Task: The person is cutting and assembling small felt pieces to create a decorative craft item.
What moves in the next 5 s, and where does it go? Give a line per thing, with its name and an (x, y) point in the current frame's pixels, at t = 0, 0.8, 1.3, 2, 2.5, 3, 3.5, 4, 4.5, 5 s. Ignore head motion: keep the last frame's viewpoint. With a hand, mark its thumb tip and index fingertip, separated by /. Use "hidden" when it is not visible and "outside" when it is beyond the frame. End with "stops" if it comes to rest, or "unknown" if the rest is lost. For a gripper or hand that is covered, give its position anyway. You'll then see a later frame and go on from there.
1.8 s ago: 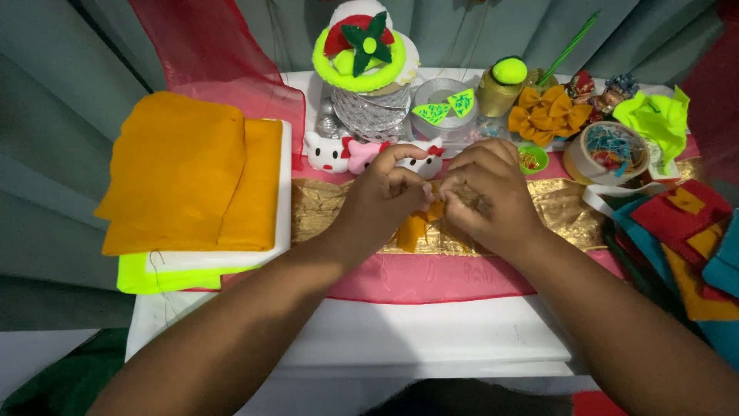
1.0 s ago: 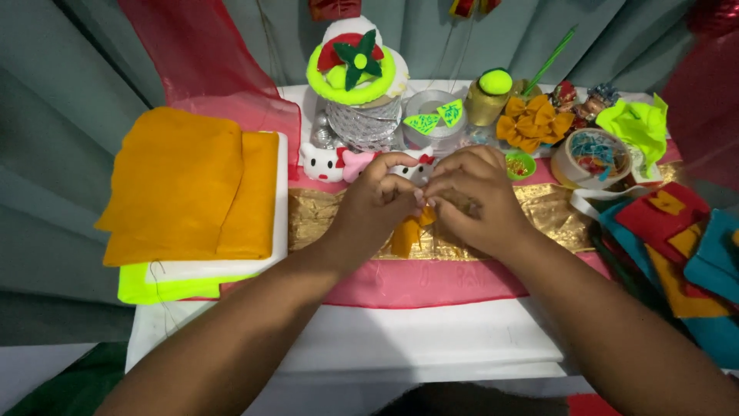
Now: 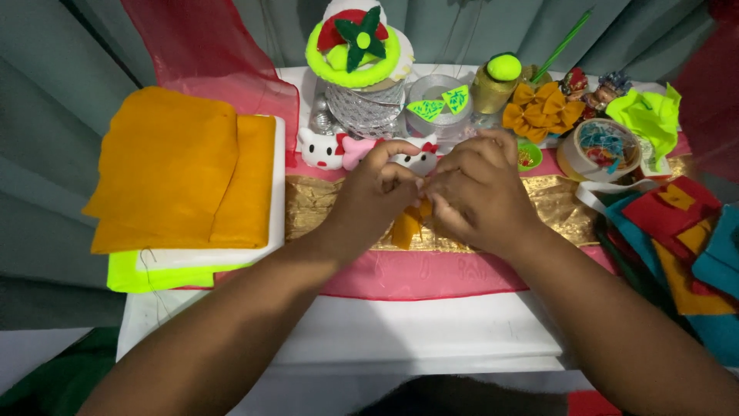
small orange felt bow: (424, 205) (424, 208) (421, 205) (420, 200) (419, 205) (432, 183) (427, 195) stops
left hand: (418, 184)/(419, 154) (421, 189)/(425, 159) (421, 190)/(426, 158) (416, 185)/(418, 156) (410, 176)/(411, 151) (424, 186)/(431, 167) (420, 183)/(431, 177) (422, 186)/(436, 174) (428, 185)/(435, 175) (422, 183)/(418, 179)
right hand: (428, 190)/(432, 190) (427, 194)/(431, 193) (426, 194)/(432, 191) (425, 188)/(427, 185) (423, 186)/(430, 187) (436, 177)/(442, 174) (434, 179)/(433, 179) (436, 179)/(438, 177) (435, 183)/(435, 179) (430, 183)/(431, 181)

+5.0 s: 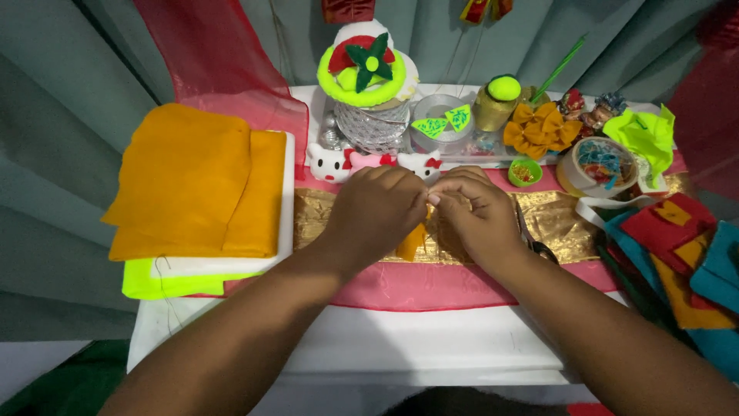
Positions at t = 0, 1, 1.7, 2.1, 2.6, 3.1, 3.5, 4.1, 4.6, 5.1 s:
small orange felt bow: (431, 210) (434, 209) (435, 200) (439, 196) (443, 197) (438, 192) (437, 193) (434, 196) stops
right hand: (431, 197)/(431, 195) (448, 202)/(436, 201) (450, 194)/(446, 195) (458, 189)/(455, 192) (458, 186)/(454, 190) (457, 189)/(456, 190) (453, 189)/(452, 190) (449, 192)/(448, 194) (447, 189)/(447, 191) (443, 194)/(442, 197)

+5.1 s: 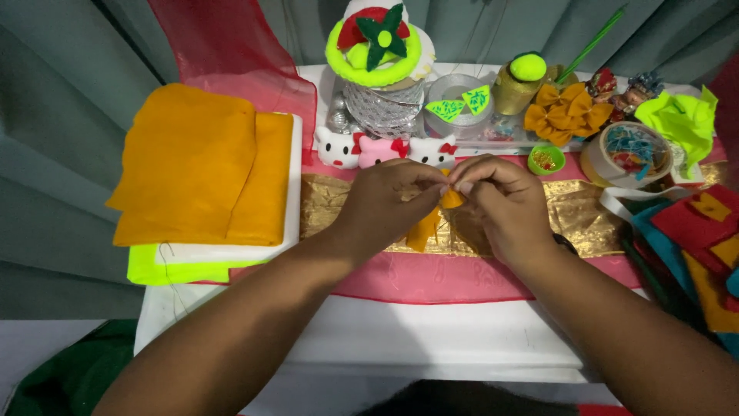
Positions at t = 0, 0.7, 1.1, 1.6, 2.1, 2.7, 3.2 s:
left hand: (440, 186)/(447, 176) (443, 185)/(444, 180) (443, 189)/(444, 183) (446, 193)/(445, 187) (434, 185)/(442, 181) (440, 184)/(444, 180) (430, 174)/(438, 175)

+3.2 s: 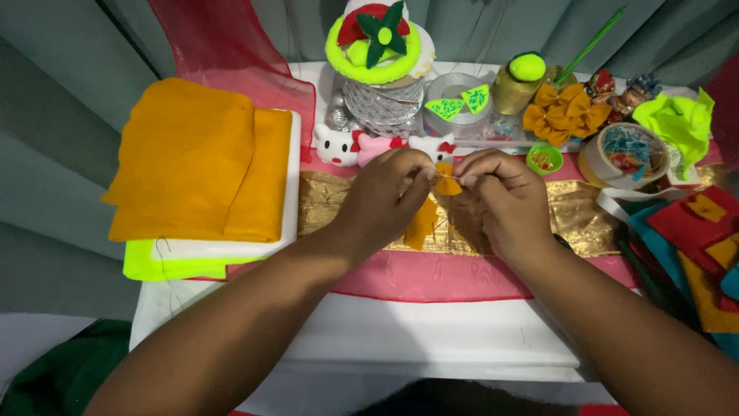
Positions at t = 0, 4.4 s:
left hand: (429, 171)/(437, 172) (437, 191)/(443, 191)

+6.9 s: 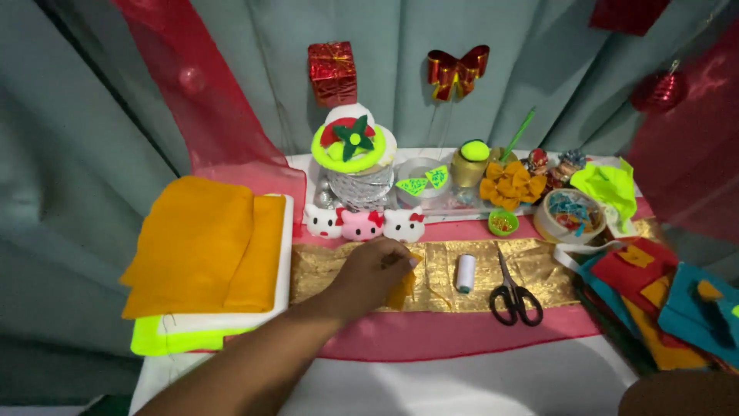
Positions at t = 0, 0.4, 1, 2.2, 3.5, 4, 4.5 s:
small orange felt bow: (413, 259) (411, 252) (406, 250) (412, 241) (427, 254) (425, 256) (421, 260)
black-handled scissors: (510, 290) (510, 290) (510, 290) (510, 290) (448, 299) stops
left hand: (408, 258)/(412, 257) (411, 253)/(405, 261) (399, 244)/(404, 242) (403, 250)/(407, 232) (417, 265)/(421, 252) stops

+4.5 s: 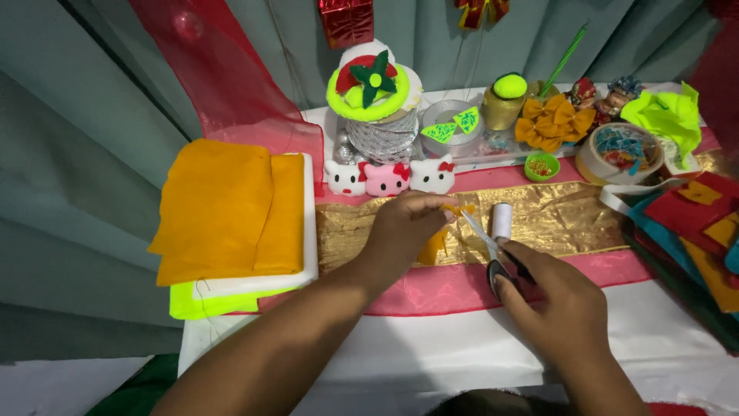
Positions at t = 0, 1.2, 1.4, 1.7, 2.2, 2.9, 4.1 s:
small orange felt bow: (458, 209) (462, 214) (462, 214) (462, 213) (459, 214) (439, 198) (454, 175)
black-handled scissors: (494, 250) (495, 253) (497, 254) (496, 255) (557, 247) (553, 268) (553, 268)
left hand: (450, 213)/(459, 201) (453, 216)/(463, 208) (448, 214)/(461, 206) (449, 214)/(461, 207) (448, 216)/(459, 199) (434, 202)/(436, 174) (421, 186)/(428, 160)
right hand: (502, 283)/(507, 245) (499, 282)/(505, 248) (499, 281)/(505, 245) (499, 280)/(505, 246) (544, 263)/(562, 241) (458, 199)/(454, 184) (465, 181)/(457, 146)

